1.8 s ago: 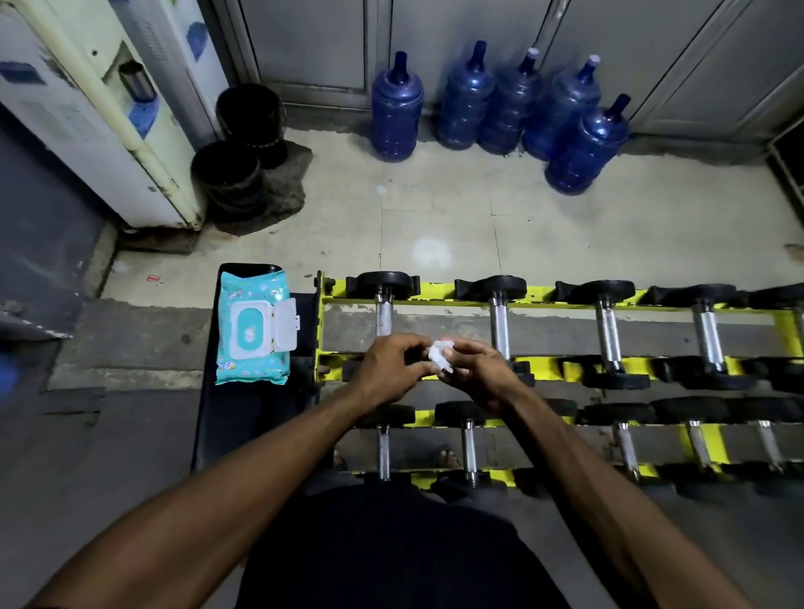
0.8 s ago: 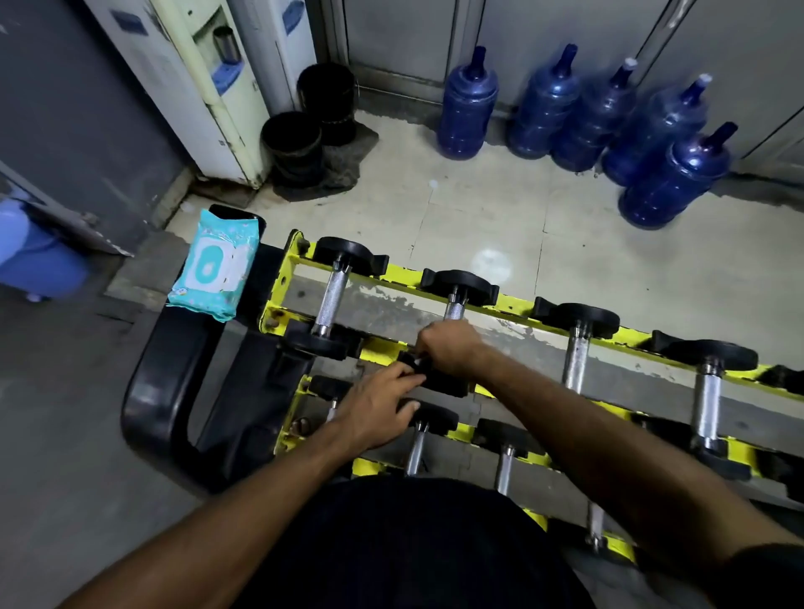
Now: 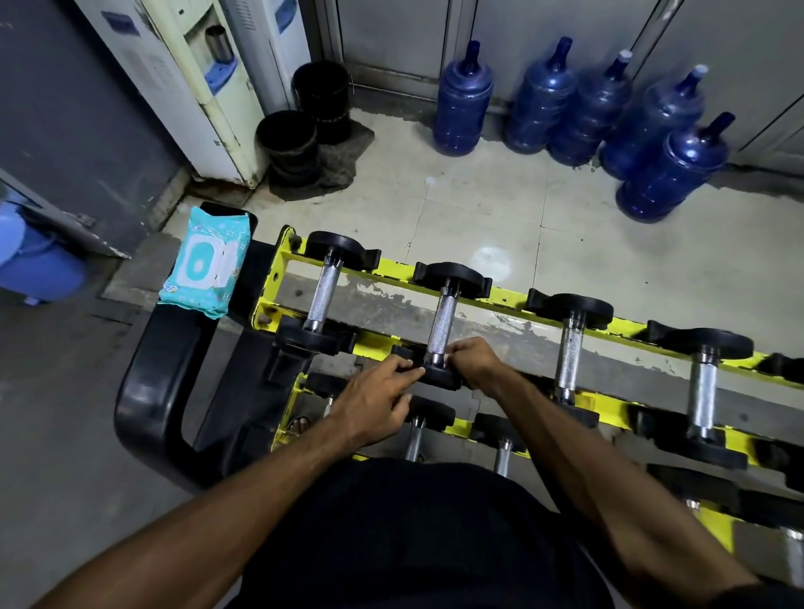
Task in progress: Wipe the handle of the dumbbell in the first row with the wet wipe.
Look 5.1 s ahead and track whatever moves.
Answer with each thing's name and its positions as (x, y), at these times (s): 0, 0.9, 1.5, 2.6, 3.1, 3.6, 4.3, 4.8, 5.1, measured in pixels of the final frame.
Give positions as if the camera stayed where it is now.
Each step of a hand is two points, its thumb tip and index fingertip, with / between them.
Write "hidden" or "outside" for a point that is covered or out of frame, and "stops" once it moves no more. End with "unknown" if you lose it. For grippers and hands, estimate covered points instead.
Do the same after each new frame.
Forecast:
small white wet wipe: (447, 352) (442, 322) (429, 343) hidden (445, 337) (448, 353) (455, 335) (454, 337) (444, 321)
right hand: (455, 363)/(441, 364) (444, 325)/(442, 316) (434, 345)/(422, 337) (420, 346)/(419, 344) (445, 339)/(449, 330) (446, 358)/(442, 355) (455, 344)/(453, 335) (454, 343)/(453, 340) (444, 321)/(443, 320)

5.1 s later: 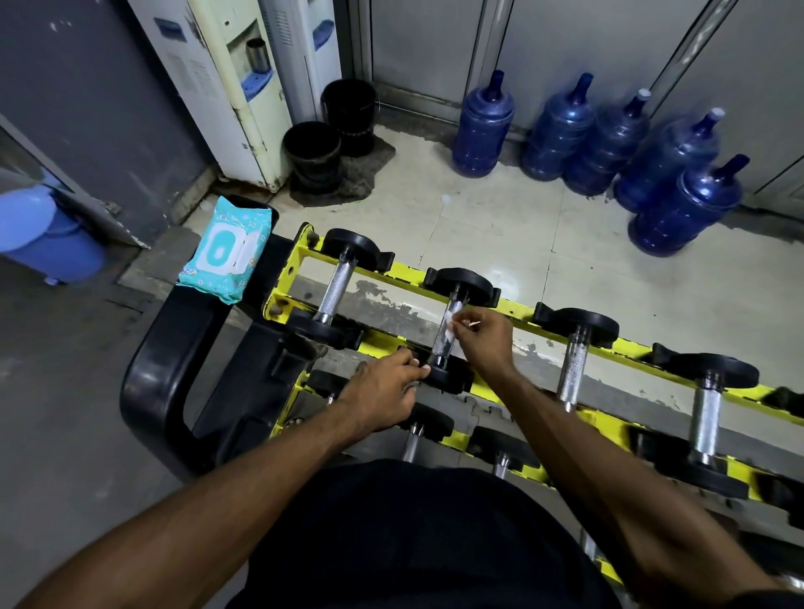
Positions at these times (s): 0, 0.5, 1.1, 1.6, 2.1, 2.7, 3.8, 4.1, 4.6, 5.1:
small white wet wipe: (451, 324) (442, 325) hidden hidden (461, 326) (459, 347) (467, 313) (450, 297) hidden hidden
left hand: (415, 386)/(427, 365) (415, 386)/(427, 365) (410, 393)/(418, 382) (412, 387)/(427, 364) stops
right hand: (451, 325)/(450, 323) (447, 324)/(440, 316) (429, 333)/(427, 330) (443, 359)/(440, 350) (460, 326)/(464, 324) (460, 358)/(456, 352) (466, 320)/(468, 309) (454, 307)/(453, 294) (450, 314)/(445, 311) (453, 318)/(447, 320)

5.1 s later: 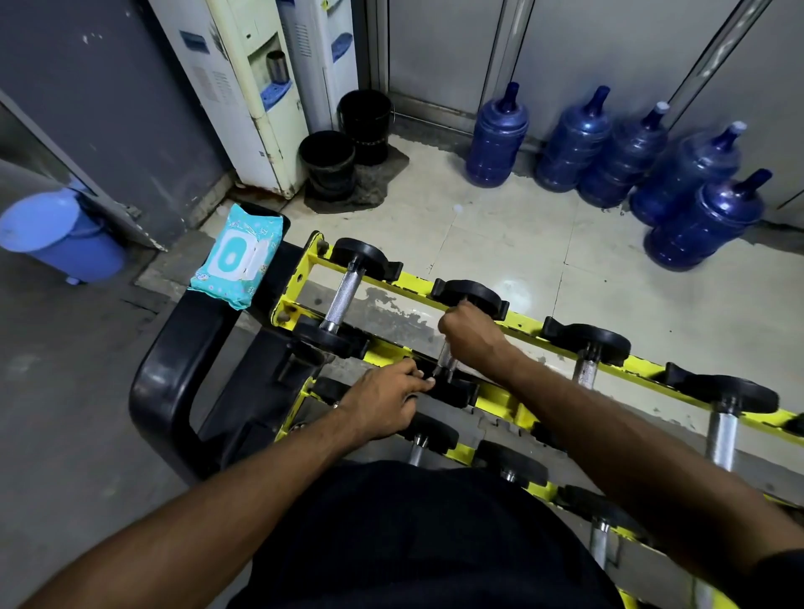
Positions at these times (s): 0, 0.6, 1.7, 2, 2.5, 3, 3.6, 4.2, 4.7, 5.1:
small white wet wipe: hidden (451, 357) (469, 338) (468, 344) (455, 329) (461, 332) (468, 334) (453, 332) (466, 329) (475, 326)
right hand: (459, 330)/(453, 333) (451, 355)/(454, 351) (470, 345)/(468, 333) (470, 344)/(472, 341) (457, 329)/(456, 324) (438, 340)/(439, 339) (464, 344)/(473, 336) (451, 345)/(453, 338) (460, 326)/(457, 318) (473, 334)/(473, 322)

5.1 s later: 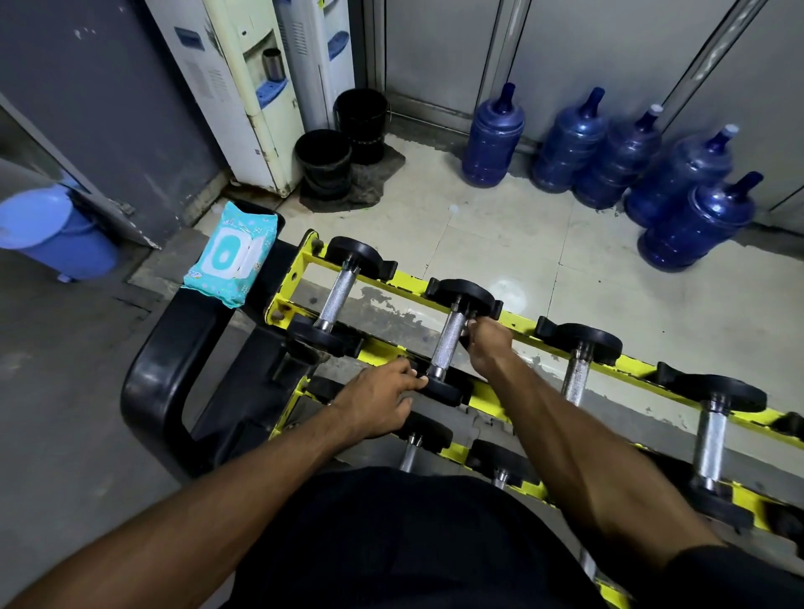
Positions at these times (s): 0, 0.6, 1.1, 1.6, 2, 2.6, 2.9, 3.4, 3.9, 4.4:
small white wet wipe: (469, 325) (470, 324) (470, 321) (469, 319) hidden hidden hidden (451, 353) (456, 354) (452, 362)
left hand: (412, 394)/(429, 372) (412, 389)/(428, 375) (412, 386)/(428, 373) (412, 386)/(428, 373) (411, 396)/(424, 374) (408, 413)/(421, 387) (409, 415)/(423, 383) (413, 414)/(425, 371) stops
right hand: (466, 333)/(466, 321) (471, 332)/(473, 324) (467, 323)/(472, 319) (470, 320)/(470, 318) (450, 330)/(452, 320) (427, 353)/(430, 346) (433, 359)/(433, 349) (449, 360)/(458, 355) (460, 358)/(460, 350) (448, 368)/(445, 359)

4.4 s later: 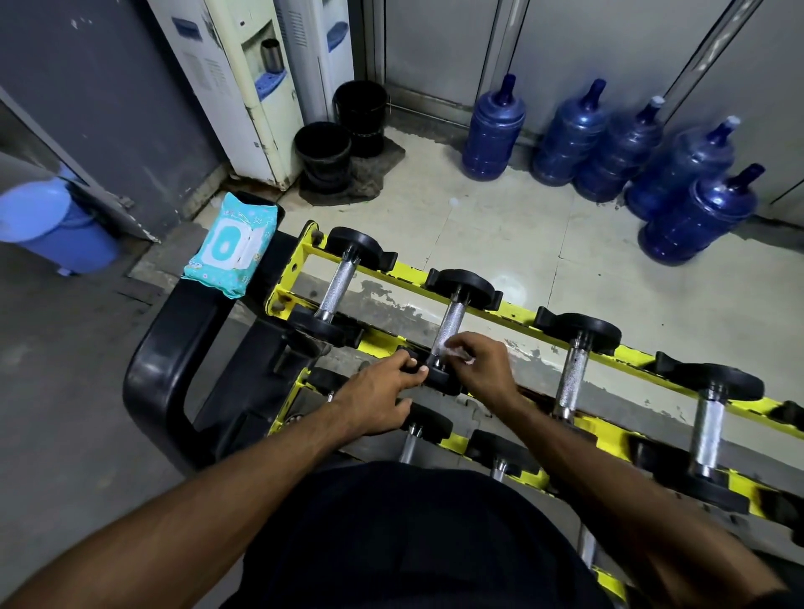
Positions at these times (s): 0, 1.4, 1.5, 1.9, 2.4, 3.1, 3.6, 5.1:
small white wet wipe: (452, 352) (458, 357) (463, 357) (447, 394) (436, 454) (514, 435) (589, 401) (575, 408)
left hand: (415, 397)/(427, 362) (417, 403)/(426, 360) (420, 398)/(425, 359) (447, 420)/(435, 369) (432, 459)/(429, 467) (505, 449)/(509, 428) (548, 453)/(556, 412) (554, 445)/(571, 421)
right hand: (448, 357)/(445, 349) (457, 363)/(459, 354) (465, 362)/(466, 350) (452, 396)/(453, 388) (441, 474)/(443, 449) (516, 443)/(515, 437) (589, 402)/(595, 393) (585, 415)/(585, 416)

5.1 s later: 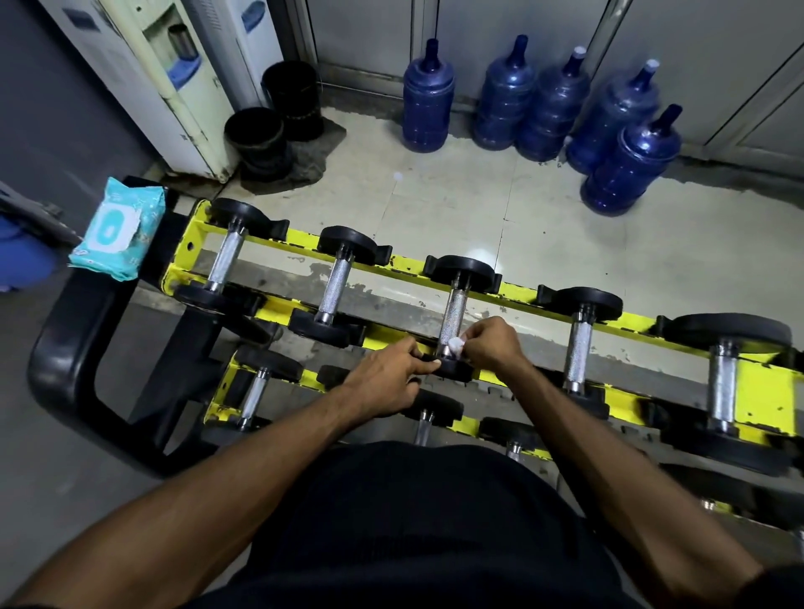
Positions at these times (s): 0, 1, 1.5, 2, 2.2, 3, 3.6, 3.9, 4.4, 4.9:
small white wet wipe: (456, 345) (464, 344) (446, 339) (443, 318) (444, 320) (449, 327) (466, 320) (467, 322) (453, 309) (456, 309)
right hand: (466, 350)/(465, 351) (468, 346)/(465, 347) (452, 344)/(447, 335) (447, 326)/(440, 314) (436, 340)/(433, 333) (449, 332)/(451, 324) (467, 321)/(465, 317) (468, 331)/(464, 316) (448, 322)/(448, 312) (435, 336)/(432, 336)

